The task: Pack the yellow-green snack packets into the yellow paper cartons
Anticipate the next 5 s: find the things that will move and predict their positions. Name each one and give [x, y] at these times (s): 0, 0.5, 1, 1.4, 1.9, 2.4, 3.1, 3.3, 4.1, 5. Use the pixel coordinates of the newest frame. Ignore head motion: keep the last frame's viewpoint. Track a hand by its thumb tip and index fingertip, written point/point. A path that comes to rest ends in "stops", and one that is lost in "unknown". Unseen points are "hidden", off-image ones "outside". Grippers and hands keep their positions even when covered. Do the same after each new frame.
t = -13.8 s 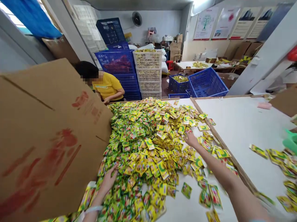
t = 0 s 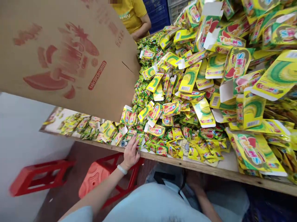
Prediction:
bunch of yellow-green snack packets: hidden [164, 147] [155, 153] [186, 170] [290, 221] [194, 180] hidden hidden hidden hidden
yellow paper carton: [254, 153] [254, 153] [254, 153] [254, 153] [229, 152] [178, 182] [190, 188] [217, 180] hidden hidden
bunch of yellow-green snack packets: hidden hidden hidden hidden hidden hidden hidden hidden [218, 151] [246, 166]
yellow paper carton: [203, 112] [203, 112] [203, 112] [203, 112] [203, 112] [203, 112] [203, 112] [203, 112] [203, 112] [206, 124]
left hand: [139, 150]/[139, 140] [161, 152]/[161, 147] [150, 154]/[156, 149] [180, 176]/[187, 166] [238, 158]/[240, 157] [185, 216]/[184, 197] [187, 220]/[202, 197] [197, 193]/[211, 167] [207, 142]/[204, 139] [189, 125]/[212, 140]

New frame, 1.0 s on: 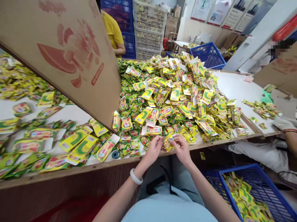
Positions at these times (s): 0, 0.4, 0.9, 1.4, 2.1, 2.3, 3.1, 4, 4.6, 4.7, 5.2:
bunch of yellow-green snack packets: [168, 142] [192, 143] [228, 146] [201, 141] hidden hidden hidden hidden hidden hidden hidden
yellow paper carton: [207, 128] [207, 128] [201, 129] [190, 155] [196, 156] [205, 142] hidden hidden hidden hidden hidden
bunch of yellow-green snack packets: hidden hidden hidden hidden hidden hidden [198, 131] [209, 134] [211, 126] [210, 131] hidden
yellow paper carton: [185, 110] [185, 110] [185, 110] [185, 110] [185, 110] [185, 110] [185, 110] [187, 119] [199, 134] [199, 138] [206, 144]
left hand: [167, 141]/[166, 141] [192, 146]/[192, 140] [207, 128]/[207, 129] [207, 162]/[198, 159] [206, 172]/[204, 156] [203, 152]/[201, 136] [191, 130]/[188, 129] [180, 120]/[194, 125] [212, 146]/[205, 141] [210, 149]/[205, 143] [211, 157]/[209, 145]
right hand: [170, 140]/[171, 143] [196, 146]/[192, 145] [229, 147]/[224, 147] [202, 143]/[199, 144] [208, 160]/[200, 162] [222, 137]/[218, 140] [205, 129]/[202, 133] [208, 134]/[206, 133] [217, 129]/[213, 128] [213, 133]/[208, 136] [216, 145]/[213, 153]

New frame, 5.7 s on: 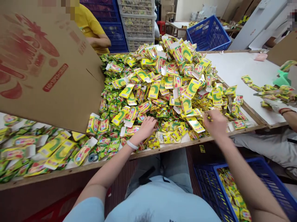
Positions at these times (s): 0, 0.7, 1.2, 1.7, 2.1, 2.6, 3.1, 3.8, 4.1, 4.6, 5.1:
bunch of yellow-green snack packets: hidden [165, 134] [173, 139] [162, 154] [168, 139] [169, 156] hidden hidden hidden hidden hidden
yellow paper carton: [121, 116] [121, 116] [117, 119] [154, 138] [159, 155] [163, 165] [226, 108] hidden hidden hidden hidden
bunch of yellow-green snack packets: hidden hidden hidden hidden hidden hidden hidden [150, 140] [151, 141] [161, 144] [155, 137]
yellow paper carton: [131, 131] [131, 131] [131, 131] [131, 131] [131, 131] [131, 131] [131, 131] [131, 131] [131, 131] [135, 135] [142, 135]
left hand: [155, 127]/[157, 123] [163, 132]/[164, 138] [130, 123]/[134, 117] [152, 132]/[157, 127] [174, 162]/[169, 154] [176, 177]/[171, 165] [153, 144]/[155, 138] [141, 141]/[139, 136] [149, 144]/[150, 140] [126, 140]/[132, 129] [135, 143]/[146, 137]
right hand: [200, 114]/[203, 114] [163, 136]/[167, 130] [174, 140]/[171, 139] [169, 157]/[163, 153] [175, 143]/[169, 142] [175, 155]/[174, 161] [223, 118]/[226, 117] [156, 138]/[160, 140] [153, 143]/[158, 140] [158, 146]/[158, 143] [151, 141]/[151, 135]

